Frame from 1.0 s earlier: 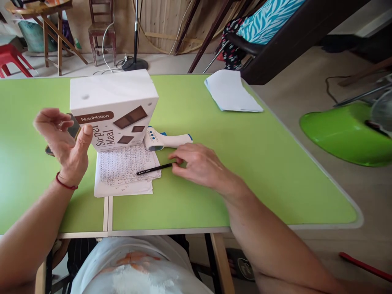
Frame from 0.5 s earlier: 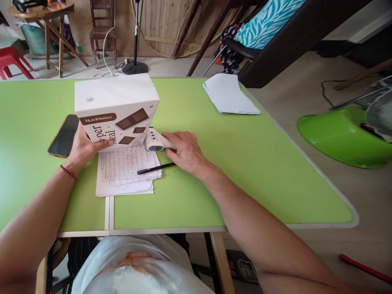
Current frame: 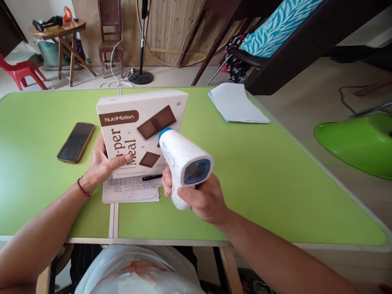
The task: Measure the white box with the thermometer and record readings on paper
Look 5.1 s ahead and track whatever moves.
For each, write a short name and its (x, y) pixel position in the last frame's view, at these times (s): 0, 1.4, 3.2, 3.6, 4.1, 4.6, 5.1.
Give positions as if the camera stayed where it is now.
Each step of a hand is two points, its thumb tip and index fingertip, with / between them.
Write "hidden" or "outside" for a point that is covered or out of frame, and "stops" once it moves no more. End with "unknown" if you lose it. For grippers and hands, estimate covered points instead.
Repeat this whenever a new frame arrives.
white NutriMotion box: (141, 133) (152, 138) (126, 124) stops
white and blue infrared thermometer: (182, 166) (179, 167) (170, 151) stops
black pen: (153, 176) hidden (164, 173) (230, 165) (198, 173) stops
left hand: (133, 157)/(119, 138) (141, 164)/(125, 143) (105, 149)/(92, 118) (131, 168)/(139, 165) (144, 184)/(151, 185) stops
right hand: (173, 187)/(169, 175) (171, 194)/(168, 187) (182, 172)/(177, 174) (183, 163)/(184, 165) (165, 169)/(169, 172) stops

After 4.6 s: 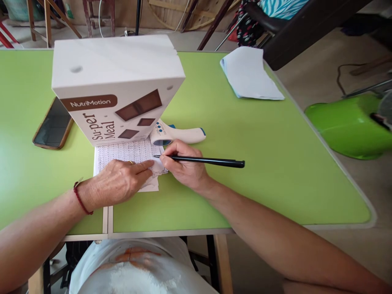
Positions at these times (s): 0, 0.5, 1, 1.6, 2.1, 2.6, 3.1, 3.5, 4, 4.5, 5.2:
white and blue infrared thermometer: (175, 135) (175, 135) (175, 135) (175, 135) (175, 135) (175, 135) (175, 135) (175, 135) (175, 135) (175, 135) (204, 113)
black pen: (200, 160) (201, 160) (200, 160) (203, 160) (203, 161) (206, 158) (207, 158) (206, 158) (177, 173) (158, 164) (158, 165)
left hand: (139, 175)/(146, 175) (138, 176)/(147, 174) (139, 176)/(146, 174) (138, 175)/(146, 174) (139, 176)/(147, 174) (138, 176)/(146, 174) (138, 175)/(146, 174) (139, 176)/(147, 174) (142, 168)/(144, 164) (95, 115)/(73, 80) (110, 129)/(89, 102)
right hand: (162, 157)/(167, 161) (162, 158)/(168, 162) (163, 157)/(168, 161) (164, 157)/(169, 161) (165, 157)/(170, 161) (166, 155)/(171, 160) (167, 154)/(171, 160) (166, 155)/(171, 161) (182, 154)/(176, 160) (177, 157)/(169, 157) (184, 139)/(197, 114)

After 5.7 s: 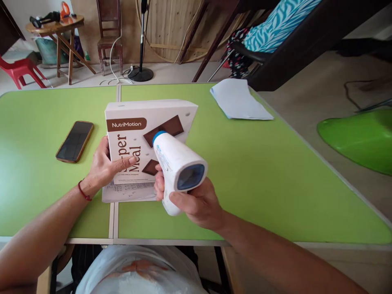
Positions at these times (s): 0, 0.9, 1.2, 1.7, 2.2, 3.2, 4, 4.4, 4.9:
white NutriMotion box: (147, 139) (146, 139) (148, 139) (143, 127) (120, 119) (124, 121) stops
white and blue infrared thermometer: (177, 168) (173, 168) (173, 168) (172, 165) (172, 144) (172, 149) stops
black pen: (160, 177) (160, 177) (160, 177) (160, 177) (160, 177) (162, 174) (196, 171) (192, 172) (191, 173)
left hand: (139, 161)/(123, 142) (139, 159)/(123, 142) (140, 159)/(122, 142) (134, 157)/(118, 133) (115, 146)/(101, 118) (112, 152)/(84, 138) (141, 182)/(151, 184) stops
right hand: (167, 192)/(161, 181) (165, 193)/(161, 185) (164, 193)/(160, 186) (164, 198)/(160, 186) (172, 152)/(172, 137) (181, 169)/(179, 174) (164, 171)/(167, 173) (163, 172)/(165, 176) (163, 172)/(165, 177)

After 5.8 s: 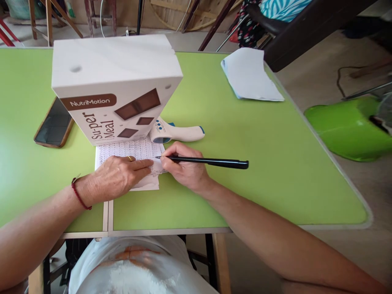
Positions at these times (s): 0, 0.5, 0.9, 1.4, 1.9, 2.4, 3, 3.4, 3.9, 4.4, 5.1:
white NutriMotion box: (116, 91) (116, 91) (116, 91) (116, 91) (116, 91) (116, 91) (116, 91) (114, 96) (118, 89) (141, 118) (147, 119)
white and blue infrared thermometer: (174, 132) (174, 132) (174, 132) (174, 132) (174, 132) (174, 132) (174, 132) (168, 132) (187, 114) (190, 158) (181, 157)
black pen: (202, 161) (202, 161) (202, 162) (204, 160) (205, 160) (223, 160) (158, 164) (157, 161) (157, 161) hidden hidden
left hand: (134, 171)/(147, 172) (134, 171)/(147, 171) (135, 171)/(147, 171) (135, 171)/(147, 171) (135, 170)/(148, 171) (136, 171)/(148, 171) (84, 117)/(47, 91) (114, 133)/(101, 103) (112, 133)/(95, 101) (126, 142)/(114, 122) (134, 147)/(119, 122)
right hand: (163, 159)/(166, 163) (164, 158)/(166, 162) (164, 159)/(167, 163) (165, 157)/(168, 161) (166, 157)/(169, 161) (178, 151)/(176, 153) (182, 158)/(174, 159) (172, 140)/(171, 120) (178, 135)/(193, 105) (171, 187)/(165, 176) (167, 189)/(159, 173)

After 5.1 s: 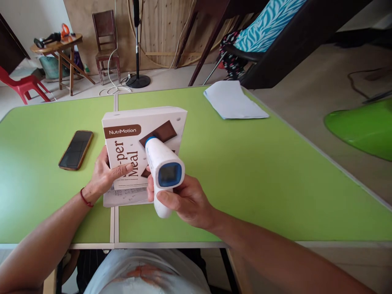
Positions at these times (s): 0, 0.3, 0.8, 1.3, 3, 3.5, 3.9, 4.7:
white NutriMotion box: (143, 145) (144, 146) (146, 146) (145, 143) (123, 135) stops
white and blue infrared thermometer: (164, 171) (165, 173) (166, 173) (166, 174) (168, 157) stops
black pen: hidden hidden hidden hidden (173, 165) (195, 174) (191, 177) (190, 177)
right hand: (155, 194)/(152, 184) (157, 194)/(156, 188) (158, 196)/(156, 189) (156, 201)/(152, 186) (184, 168)/(181, 171) (163, 176)/(165, 177) (162, 176)/(164, 180) (162, 176)/(164, 181)

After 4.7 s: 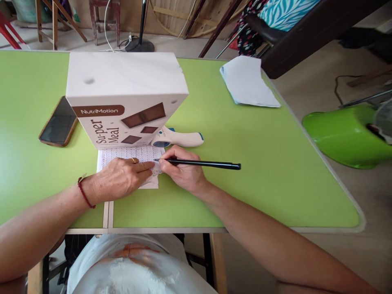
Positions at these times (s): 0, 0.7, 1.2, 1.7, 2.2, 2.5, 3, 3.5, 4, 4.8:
white and blue infrared thermometer: (176, 138) (176, 138) (176, 138) (176, 138) (176, 138) (176, 138) (176, 138) (176, 138) (176, 138) (205, 113)
black pen: (198, 163) (198, 162) (200, 163) (199, 164) (200, 162) (202, 161) (207, 164) (172, 170) (155, 159) (159, 161)
left hand: (141, 175)/(145, 174) (141, 175)/(146, 174) (142, 175)/(146, 174) (142, 175)/(147, 174) (142, 175)/(146, 174) (142, 175)/(147, 173) (143, 174)/(147, 173) (150, 176)/(140, 174) (88, 127)/(58, 84) (113, 131)/(106, 117)
right hand: (162, 160)/(164, 165) (163, 160)/(166, 164) (164, 159)/(167, 164) (164, 160)/(167, 166) (165, 159)/(167, 164) (165, 158)/(168, 163) (167, 157)/(172, 161) (181, 155)/(176, 158) (177, 155)/(173, 159) (186, 140)/(195, 121)

